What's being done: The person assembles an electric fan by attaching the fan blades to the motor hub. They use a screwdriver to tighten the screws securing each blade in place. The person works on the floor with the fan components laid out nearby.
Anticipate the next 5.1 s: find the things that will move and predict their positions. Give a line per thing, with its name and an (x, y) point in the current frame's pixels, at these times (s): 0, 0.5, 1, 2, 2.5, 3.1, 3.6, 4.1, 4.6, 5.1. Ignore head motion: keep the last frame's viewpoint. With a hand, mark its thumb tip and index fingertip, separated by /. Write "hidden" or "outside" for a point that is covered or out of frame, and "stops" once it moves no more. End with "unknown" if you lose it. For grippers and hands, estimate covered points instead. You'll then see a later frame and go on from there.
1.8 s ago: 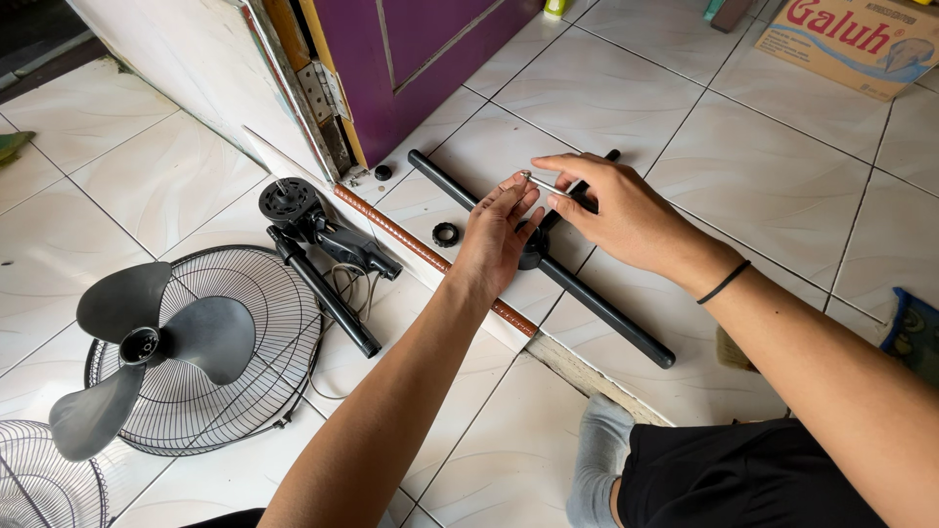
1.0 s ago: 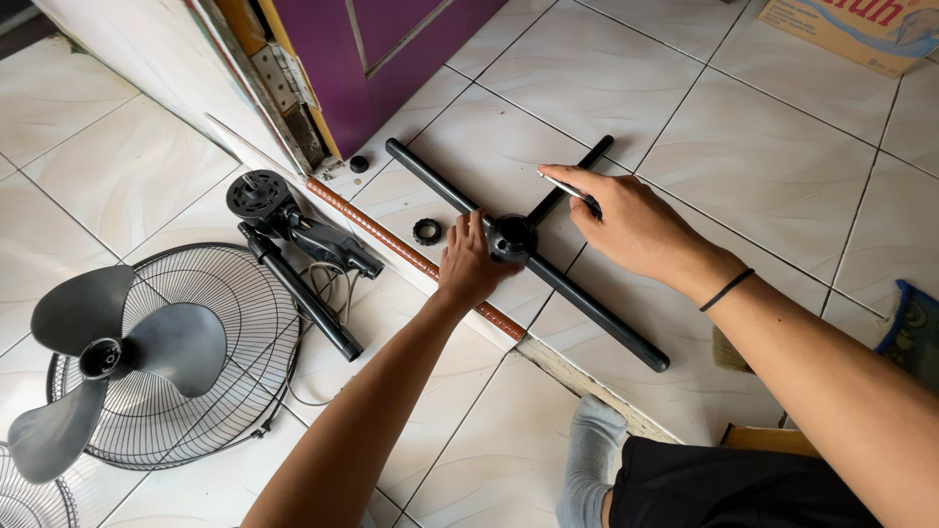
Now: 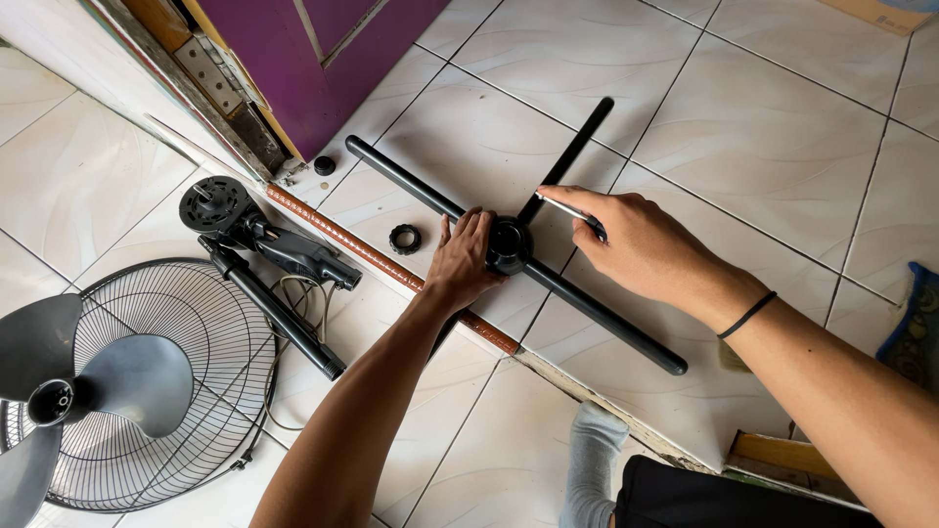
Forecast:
black cross-shaped fan base: (506, 242) (518, 236) (475, 236) (483, 230) (477, 226) (486, 231) (459, 215) (464, 218) (450, 206) (440, 203)
black-handled screwdriver: (584, 217) (608, 224) (586, 248) hidden hidden hidden (523, 184) (514, 185) (506, 187) (502, 200)
left hand: (505, 287)/(493, 212) (514, 270)/(501, 193) (461, 253)/(454, 153) (468, 247)/(466, 142) (472, 236)/(459, 140) (474, 251)/(476, 148) (463, 231)/(444, 135) (455, 244)/(450, 142) (446, 229)/(431, 130) (440, 232)/(424, 128)
right hand: (579, 229)/(544, 188) (602, 237)/(559, 190) (586, 263)/(532, 210) (553, 232)/(524, 188) (538, 225)/(524, 187) (563, 223)/(561, 224) (524, 204)/(532, 179) (480, 177)/(516, 164) (496, 193)/(527, 167) (495, 211)/(500, 186)

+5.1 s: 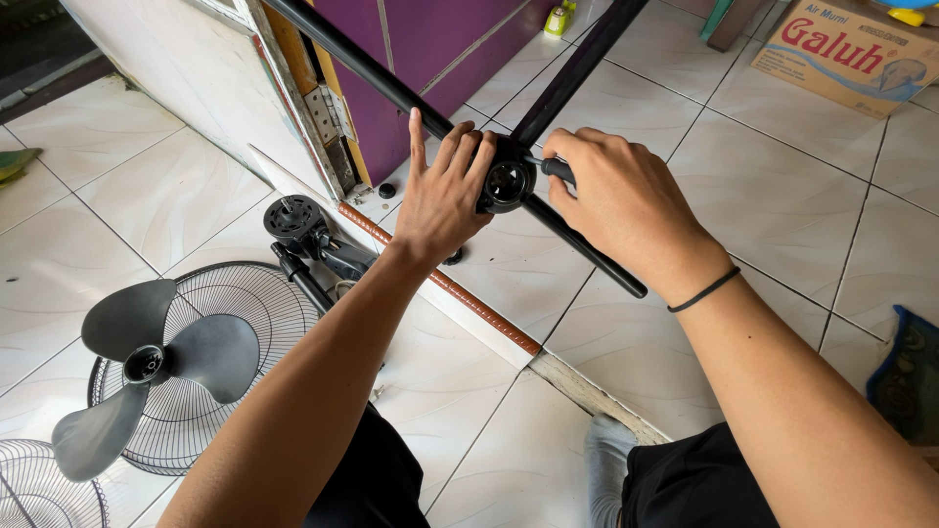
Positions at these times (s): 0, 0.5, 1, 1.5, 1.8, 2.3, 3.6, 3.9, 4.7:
left hand: (488, 218)/(488, 134) (488, 216)/(487, 134) (484, 220)/(488, 136) (481, 214)/(482, 134) (484, 221)/(491, 124) (476, 217)/(487, 132) (478, 217)/(482, 127) (475, 215)/(479, 126) (471, 204)/(485, 141)
right hand: (550, 173)/(553, 159) (561, 180)/(542, 156) (550, 166)/(572, 172) (551, 170)/(574, 179) (545, 170)/(567, 170) (533, 182)/(546, 164) (540, 179)/(549, 162) (548, 171)/(567, 182) (535, 185)/(552, 186)

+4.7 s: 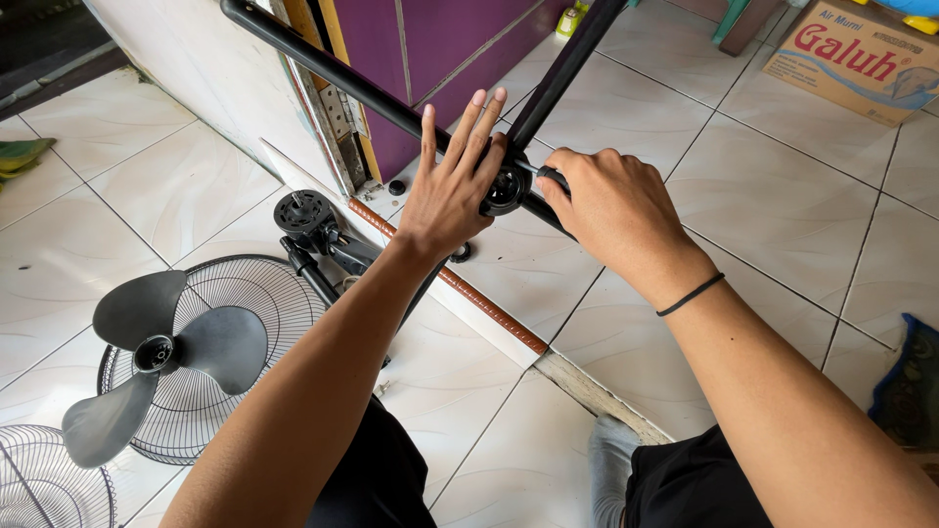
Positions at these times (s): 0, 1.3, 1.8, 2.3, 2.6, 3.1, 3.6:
black cross-shaped fan base: (506, 183) (506, 185) (499, 185) (483, 186) (469, 189) (449, 198) (449, 199)
black-handled screwdriver: (550, 176) (550, 173) (546, 170) (529, 173) (521, 179) (500, 187) (494, 193)
left hand: (481, 203)/(496, 142) (487, 212)/(497, 140) (477, 221)/(494, 140) (465, 224)/(476, 142) (448, 228)/(463, 145) (430, 235)/(441, 156) (434, 238)/(441, 154)
right hand: (546, 185)/(562, 187) (549, 182)/(563, 171) (542, 170)/(560, 169) (528, 183)/(546, 178) (514, 188)/(530, 175) (495, 196)/(509, 188) (488, 203)/(498, 189)

